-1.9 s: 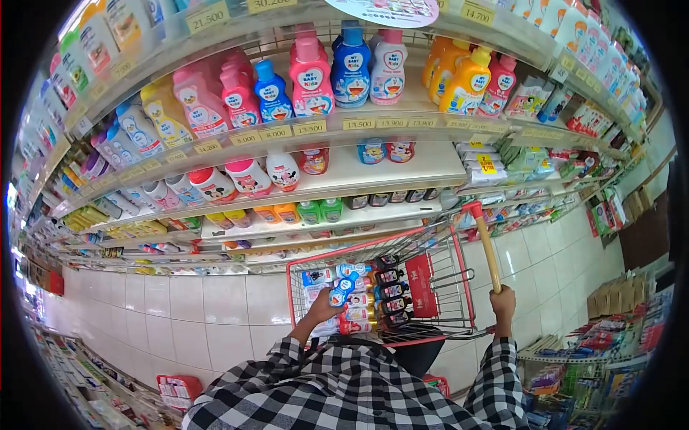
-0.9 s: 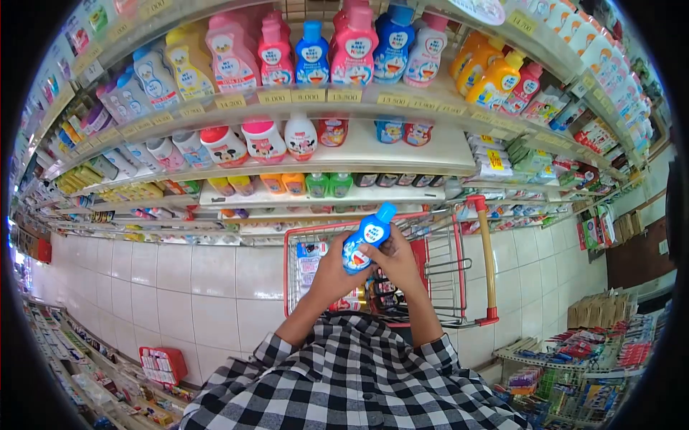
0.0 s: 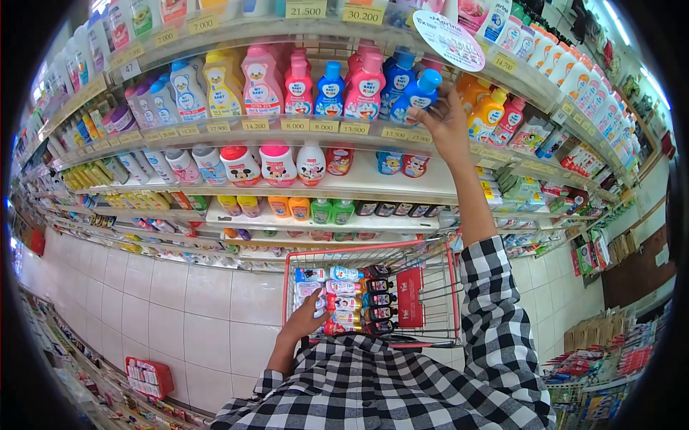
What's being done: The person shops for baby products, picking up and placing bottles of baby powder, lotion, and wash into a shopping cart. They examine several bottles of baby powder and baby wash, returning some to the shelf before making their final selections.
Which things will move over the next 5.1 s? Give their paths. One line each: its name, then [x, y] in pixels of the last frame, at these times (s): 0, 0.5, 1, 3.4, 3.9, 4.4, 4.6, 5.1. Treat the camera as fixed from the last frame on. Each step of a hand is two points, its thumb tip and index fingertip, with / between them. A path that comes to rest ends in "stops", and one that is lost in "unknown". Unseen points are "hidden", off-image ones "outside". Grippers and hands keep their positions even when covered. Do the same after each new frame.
blue My Baby Kids bottle: [416, 97] [403, 94] [398, 91] hidden hidden hidden hidden [297, 75]
white kids bottle with pink cap: [343, 288] [343, 288] [343, 288] [343, 288] [343, 284] [343, 280] [343, 279] [354, 274]
red wire shopping cart: [375, 295] [375, 295] [375, 295] hidden hidden hidden [363, 295] [358, 286]
right hand: [411, 111]/[427, 88] [406, 107]/[418, 90] [401, 117]/[413, 105] unknown

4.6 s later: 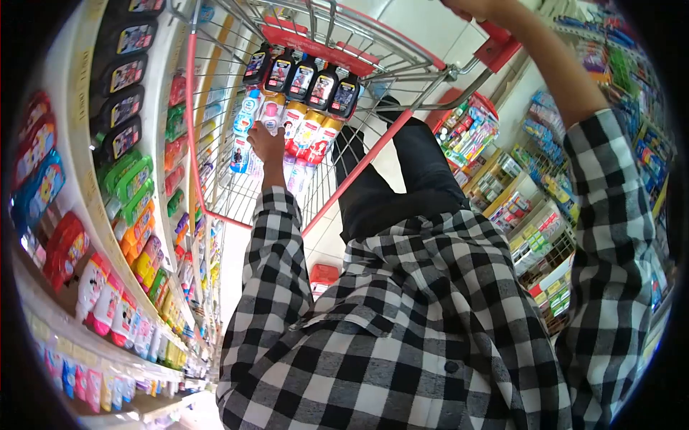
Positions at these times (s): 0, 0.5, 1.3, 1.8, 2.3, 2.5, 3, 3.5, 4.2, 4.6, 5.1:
white kids bottle with pink cap: [270, 117] [262, 183] [247, 278] [250, 281] [247, 301] [235, 303] [186, 320] hidden hidden hidden hidden
red wire shopping cart: [304, 105] [284, 110] [264, 115] stops
left hand: [282, 132]/[259, 123] [278, 189]/[262, 175] [271, 277]/[240, 262] [276, 279]/[244, 265] [266, 295]/[239, 285] [255, 300]/[230, 290] [215, 309]/[181, 302] [264, 240]/[249, 229] unknown
right hand: outside [342, 26]/[374, 17] [349, 76]/[366, 64] [341, 84]/[357, 67] [326, 98]/[340, 64] [239, 250]/[223, 220] [194, 327]/[171, 315] unknown

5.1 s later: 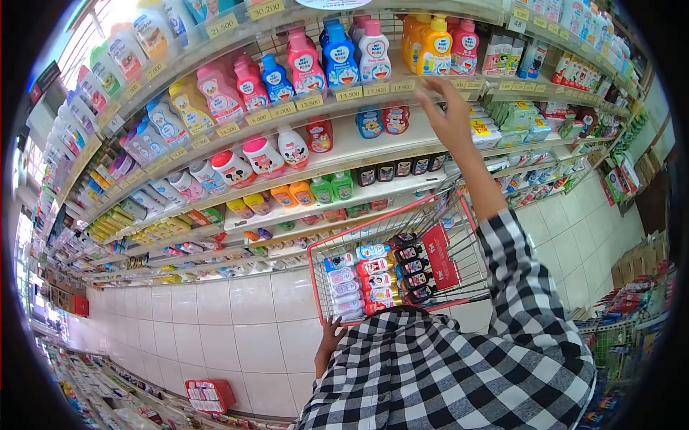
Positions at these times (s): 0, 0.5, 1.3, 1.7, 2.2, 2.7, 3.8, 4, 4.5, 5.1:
white kids bottle with blue cap: [372, 252] [372, 252] [372, 252] [372, 252] [367, 252] [374, 265] [425, 204] [421, 220] [425, 54] [407, 54]
left hand: [346, 330]/[343, 321] [354, 305]/[352, 307] [413, 292]/[408, 295] [408, 282]/[398, 278] [364, 258]/[354, 251] [372, 265]/[370, 265] [439, 237]/[411, 222] [426, 250]/[400, 231] [389, 283]/[380, 266] [375, 301]/[368, 286]
right hand: [417, 99]/[429, 81] [497, 229]/[505, 235] [499, 221]/[499, 235] [498, 222]/[498, 236] [497, 221]/[496, 236] [498, 224]/[499, 238] [467, 184]/[462, 141] [438, 197]/[429, 160] [441, 50]/[440, 26] [412, 40]/[409, 20]

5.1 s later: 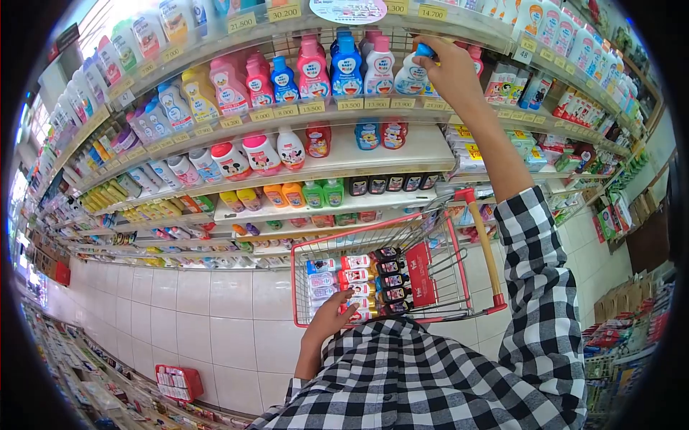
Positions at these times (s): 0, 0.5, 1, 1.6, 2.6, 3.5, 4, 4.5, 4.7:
white kids bottle with blue cap: [413, 71] [411, 72] [411, 69] [409, 70] [405, 82] [410, 68] [410, 69] [342, 72] [342, 72]
left hand: [357, 307]/[352, 292] [357, 309]/[351, 295] [358, 309]/[354, 296] [356, 310]/[349, 297] [353, 308]/[348, 298] [354, 310]/[347, 299] [353, 309]/[347, 298] [344, 312]/[338, 304] [334, 326]/[333, 326]
right hand: [419, 57]/[418, 39] [414, 52]/[420, 40] [414, 50]/[424, 40] [409, 49]/[413, 39] [382, 52]/[396, 37] [407, 46]/[414, 40] [407, 48]/[416, 42] [483, 185]/[491, 176] [485, 270]/[495, 270]

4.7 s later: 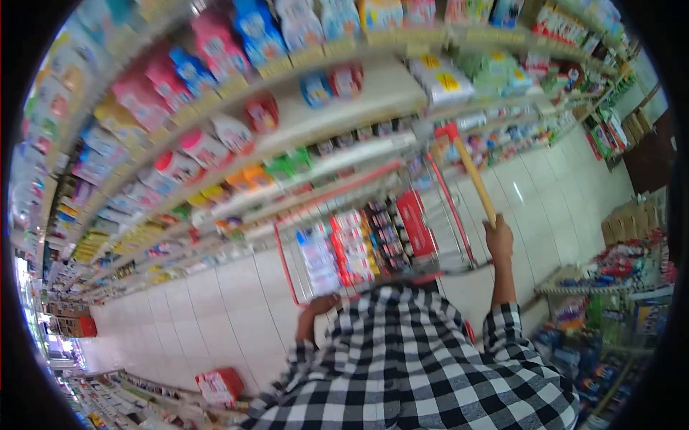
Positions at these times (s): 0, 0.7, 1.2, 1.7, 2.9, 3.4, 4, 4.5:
baby powder bottle with pink cap: hidden [316, 263] [316, 263] [316, 263] [383, 212] [366, 92] hidden outside
red wire shopping cart: [377, 231] [375, 239] [398, 236] [415, 233] [442, 214] [435, 212] stops
left hand: [338, 300]/[338, 300] [340, 300]/[339, 295] [356, 293]/[359, 292] [368, 269]/[371, 270] [390, 225]/[381, 218] [377, 133]/[356, 101] [360, 205]/[351, 177] [325, 246]/[321, 230]
right hand: [484, 215]/[495, 213] [490, 221]/[489, 235] [515, 222]/[516, 236] [529, 217]/[530, 230] [542, 196]/[550, 195] [385, 65]/[364, 44] unknown

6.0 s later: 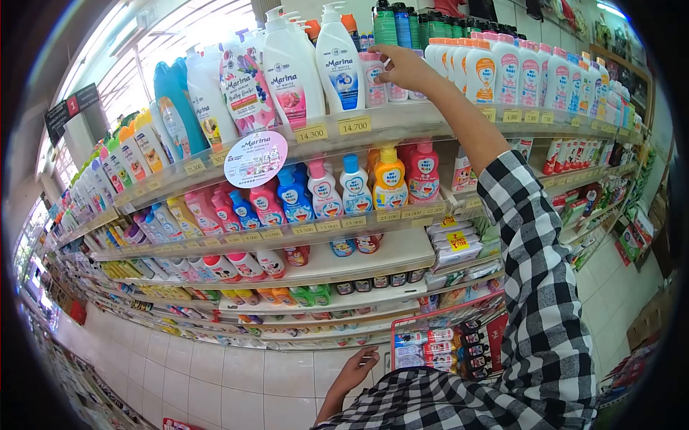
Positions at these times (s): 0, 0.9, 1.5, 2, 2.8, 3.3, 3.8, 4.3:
baby powder bottle with pink cap: [374, 80] hidden hidden hidden [351, 83] stops
baby powder bottle with purple cap: [411, 377] [411, 377] [411, 377] [411, 373] [450, 323] [429, 96] [372, 73] [376, 79]
left hand: [377, 359]/[377, 349] [374, 365]/[374, 367] outside outside [445, 340]/[446, 330] [404, 346]/[398, 325] [357, 362]/[354, 350] [344, 358]/[343, 350]
right hand: [376, 81]/[369, 49] [469, 314]/[469, 312] [419, 366]/[425, 366] [415, 370]/[418, 363] [466, 313]/[465, 300] [451, 102]/[449, 69] [371, 54]/[374, 45] [373, 62]/[376, 53]

